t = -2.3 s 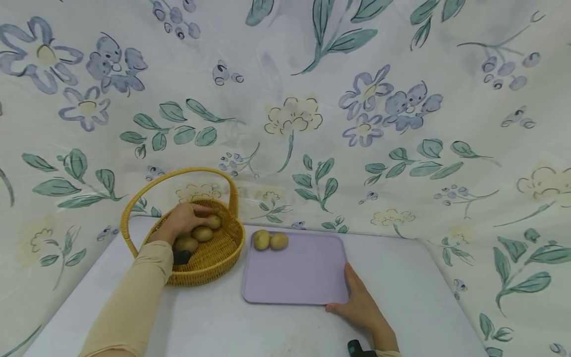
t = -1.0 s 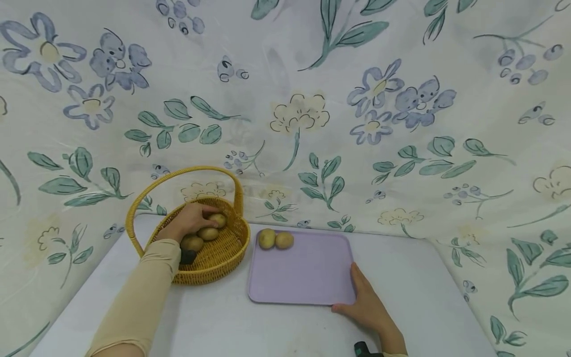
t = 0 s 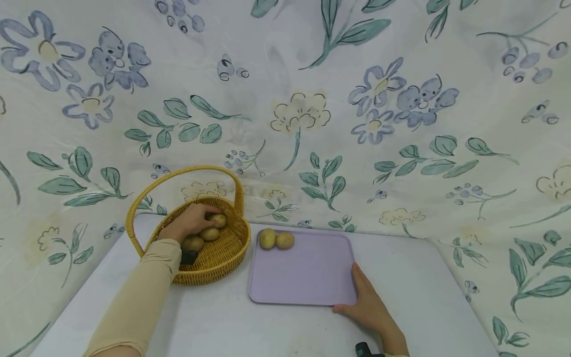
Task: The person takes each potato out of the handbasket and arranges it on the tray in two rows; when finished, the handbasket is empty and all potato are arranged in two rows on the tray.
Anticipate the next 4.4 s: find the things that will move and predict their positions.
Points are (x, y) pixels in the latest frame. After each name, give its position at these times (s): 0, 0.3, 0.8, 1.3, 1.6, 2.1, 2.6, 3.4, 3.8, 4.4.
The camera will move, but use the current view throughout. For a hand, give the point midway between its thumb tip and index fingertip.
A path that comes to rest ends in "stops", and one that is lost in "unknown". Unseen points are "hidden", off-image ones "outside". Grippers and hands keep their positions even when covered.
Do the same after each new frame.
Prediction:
yellow-brown potato: (218, 220) (218, 220) (219, 220) (219, 217) (218, 215) (217, 212) (216, 209) (222, 210) (226, 214) (237, 217)
left hand: (215, 218) (215, 218) (215, 217) (215, 214) (215, 212) (213, 209) (211, 205) (217, 209) (220, 213) (231, 215)

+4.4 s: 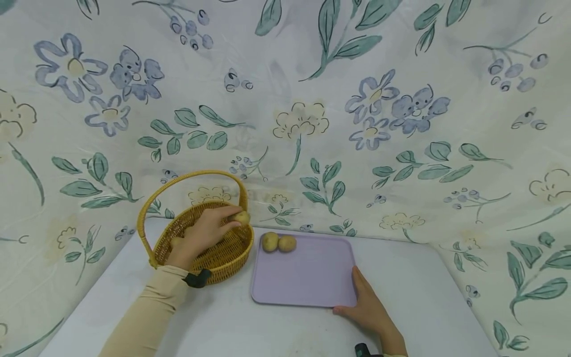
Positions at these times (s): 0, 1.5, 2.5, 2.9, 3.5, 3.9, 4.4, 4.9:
yellow-brown potato: (241, 218) (291, 230) (308, 236) (309, 240) (310, 242) (310, 243) stops
left hand: (236, 217) (287, 230) (306, 236) (307, 239) (307, 241) (307, 242) stops

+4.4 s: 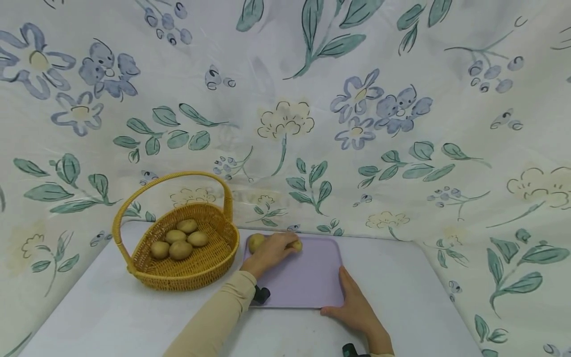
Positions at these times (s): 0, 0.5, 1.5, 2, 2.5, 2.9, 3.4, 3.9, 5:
left hand: (293, 247) (292, 246) (294, 248) (294, 247) (295, 241) (283, 236) (242, 225) (209, 226) (197, 222)

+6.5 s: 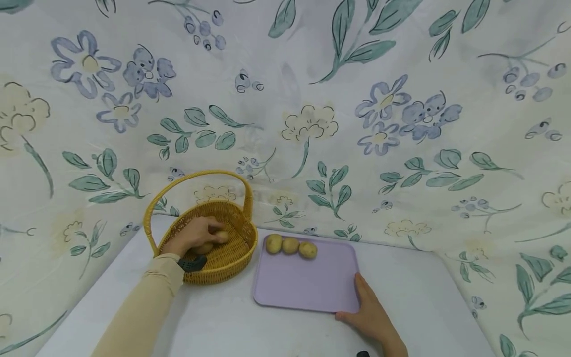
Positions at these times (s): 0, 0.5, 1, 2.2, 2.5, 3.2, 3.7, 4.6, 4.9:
yellow-brown potato: (220, 237) (222, 238) (222, 237) (223, 226) (226, 224) (230, 224) (243, 229) (298, 245) (311, 247)
left hand: (219, 234) (220, 237) (221, 236) (220, 224) (221, 222) (226, 222) (240, 227) (295, 244) (310, 246)

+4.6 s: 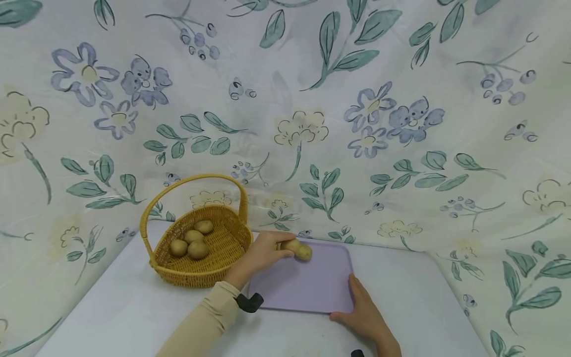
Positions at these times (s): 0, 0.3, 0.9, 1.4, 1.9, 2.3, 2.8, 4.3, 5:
yellow-brown potato: (291, 245) (304, 247) (324, 248) (326, 252) stops
left hand: (290, 245) (304, 247) (323, 248) (325, 252) (323, 256) (321, 259) (320, 259) (322, 257) (317, 246)

